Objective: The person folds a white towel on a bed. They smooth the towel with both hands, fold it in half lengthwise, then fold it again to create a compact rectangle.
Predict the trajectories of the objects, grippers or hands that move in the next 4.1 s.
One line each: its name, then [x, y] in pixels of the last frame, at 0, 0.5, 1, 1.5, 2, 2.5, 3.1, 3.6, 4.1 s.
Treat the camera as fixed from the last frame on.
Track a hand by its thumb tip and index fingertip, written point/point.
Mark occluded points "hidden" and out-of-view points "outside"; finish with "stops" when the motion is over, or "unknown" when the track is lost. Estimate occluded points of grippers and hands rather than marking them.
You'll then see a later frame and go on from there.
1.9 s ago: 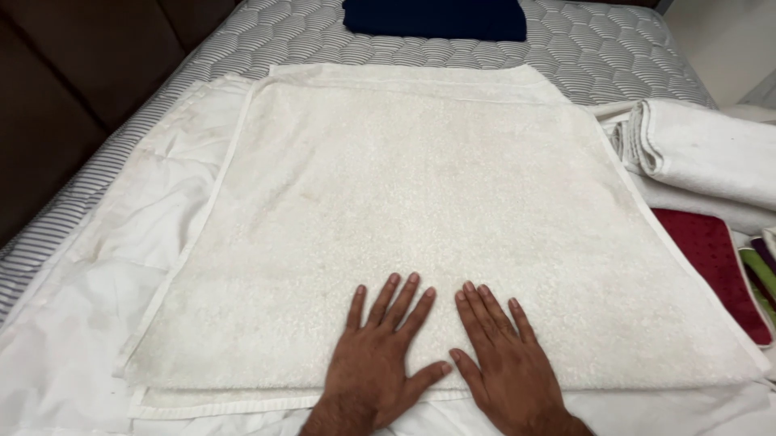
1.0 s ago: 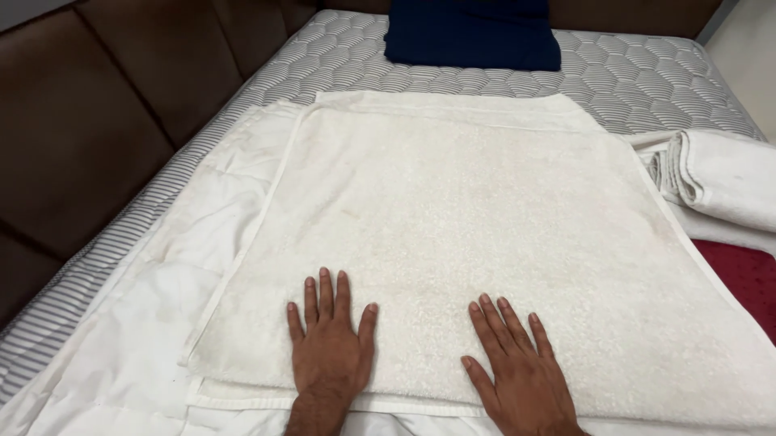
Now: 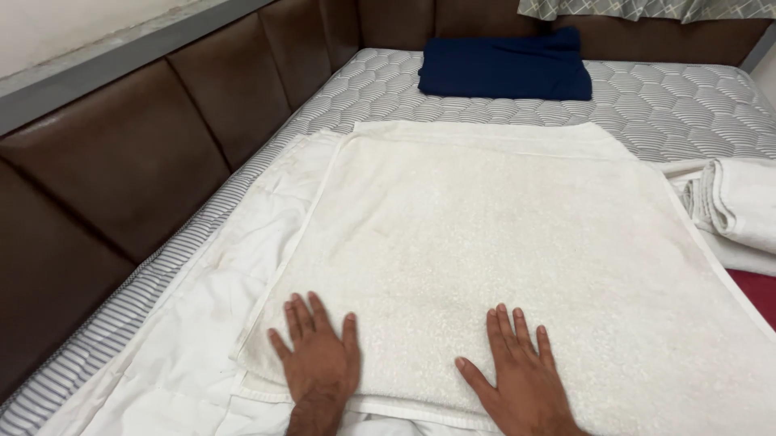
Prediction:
left hand: [349, 315]/[304, 294] [317, 320]/[268, 308] [369, 322]/[336, 293] [320, 322]/[282, 299] [374, 331]/[354, 293] [358, 339]/[340, 300] [354, 322]/[330, 294] [340, 311]/[321, 275] [323, 310]/[292, 287]
right hand: [456, 357]/[494, 303] [456, 370]/[485, 326] [502, 367]/[515, 316] [570, 382]/[599, 339] [578, 382]/[593, 330] [625, 381]/[659, 344] [653, 392]/[685, 347] [679, 378]/[713, 346] [730, 369]/[761, 347]

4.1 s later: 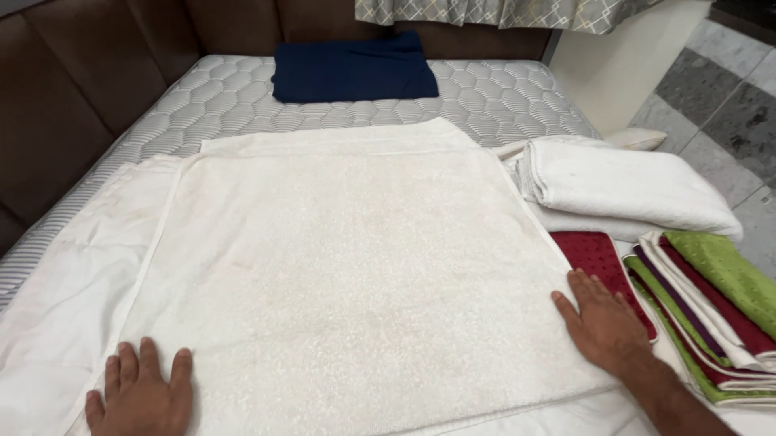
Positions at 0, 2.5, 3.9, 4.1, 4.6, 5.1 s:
white terry towel: [346, 272] [376, 290] [379, 302] [379, 301] [387, 299] [379, 291]
left hand: [183, 354]/[138, 339] [101, 401]/[81, 421] [246, 393]/[222, 349] [225, 390]/[201, 347] [182, 350]/[146, 337] [145, 315]/[124, 321]

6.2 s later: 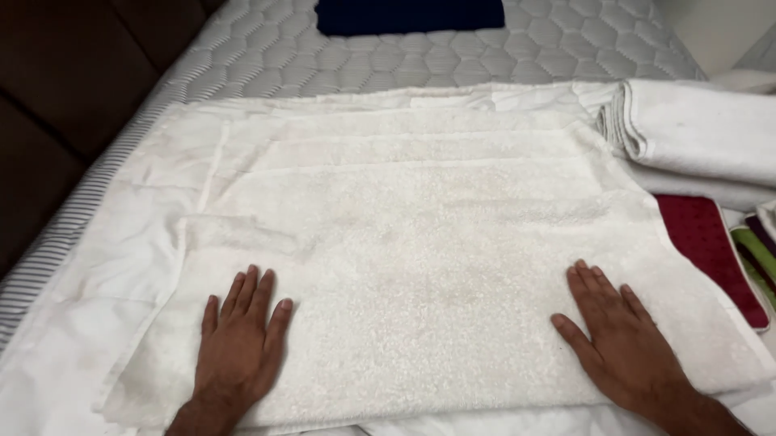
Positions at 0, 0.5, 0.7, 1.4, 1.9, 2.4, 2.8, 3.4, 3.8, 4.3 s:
left hand: [287, 303]/[265, 272] [222, 313]/[184, 287] [254, 307]/[209, 283] [326, 317]/[286, 283] [374, 344]/[344, 294] [425, 362]/[411, 303] [434, 353]/[409, 298] [429, 364]/[408, 313] [430, 361]/[417, 309] [411, 352]/[393, 301]
right hand: [557, 323]/[571, 271] [573, 308]/[608, 272] [561, 306]/[582, 266] [526, 332]/[536, 280] [509, 347]/[513, 288] [473, 366]/[464, 306] [466, 364]/[461, 306] [473, 359]/[472, 307] [493, 348]/[496, 292] [524, 337]/[548, 288]

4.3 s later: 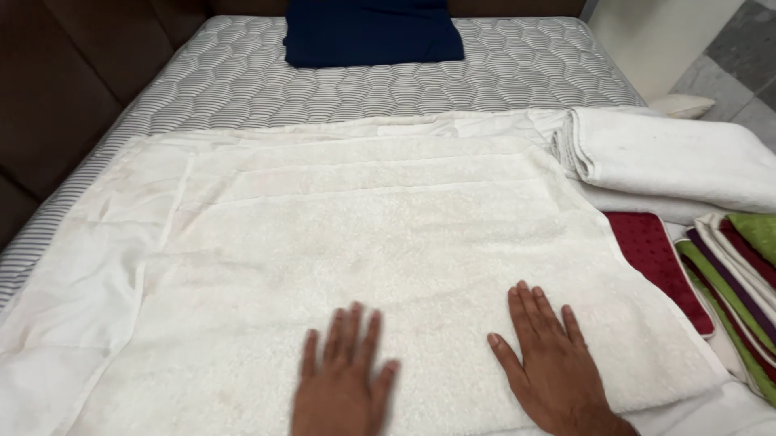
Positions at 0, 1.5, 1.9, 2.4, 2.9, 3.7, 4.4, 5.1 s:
left hand: [390, 361]/[369, 314] [263, 369]/[238, 329] [257, 356]/[222, 315] [197, 357]/[163, 330] [208, 344]/[181, 316] [289, 315]/[282, 286] [358, 311]/[355, 280] [369, 288]/[360, 257]
right hand: [493, 339]/[512, 291] [561, 332]/[587, 285] [569, 325]/[592, 283] [583, 299]/[600, 266] [575, 285]/[592, 254] [482, 292]/[471, 261] [438, 296]/[430, 270] [407, 285]/[403, 257]

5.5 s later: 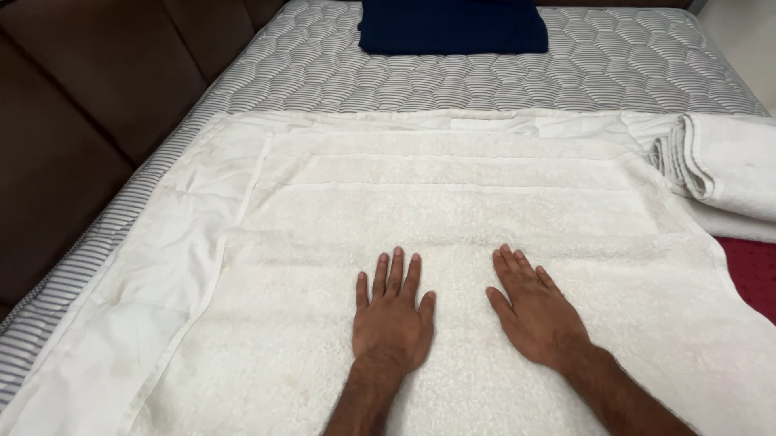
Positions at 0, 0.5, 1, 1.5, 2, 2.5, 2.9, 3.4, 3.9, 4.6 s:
left hand: [432, 295]/[413, 257] [497, 286]/[474, 247] [540, 283]/[516, 246] [549, 300]/[525, 259] [541, 303]/[520, 260] [459, 291]/[441, 253] [423, 276]/[412, 238] [354, 261]/[342, 225] [308, 241]/[290, 210] [284, 233]/[252, 210]
right hand: [490, 292]/[500, 254] [520, 290]/[525, 252] [545, 289]/[545, 251] [570, 299]/[577, 261] [614, 303]/[627, 266] [639, 297]/[669, 267] [583, 288]/[593, 252] [584, 273]/[599, 232] [605, 264]/[636, 231] [608, 258]/[633, 227]

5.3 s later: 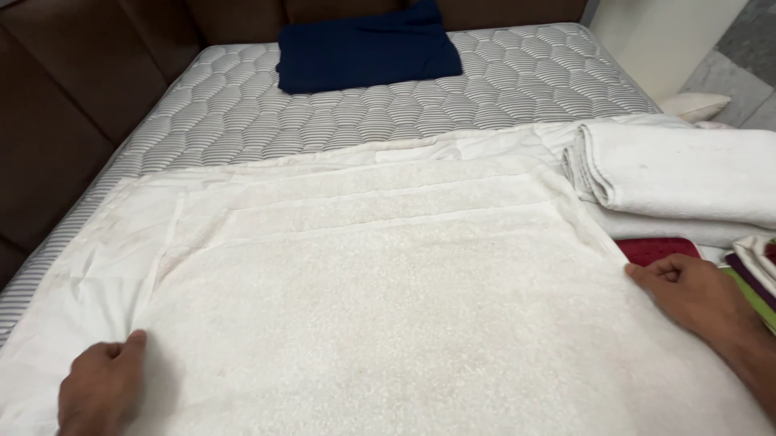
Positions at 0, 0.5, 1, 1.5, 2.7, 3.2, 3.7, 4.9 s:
white terry towel: [388, 300] [383, 315] [411, 372] [428, 403] [428, 366] [418, 413] stops
left hand: [135, 338]/[119, 357] [44, 348]/[51, 368] outside/[19, 430] outside/[68, 432] outside outside/[219, 406] outside/[184, 418] outside/[381, 434]
right hand: [631, 276]/[650, 287] [701, 249]/[689, 265] outside/[769, 342] [730, 344]/[734, 339] [638, 363]/[614, 330] [551, 412]/[540, 349] [554, 414]/[568, 351] outside/[478, 407]

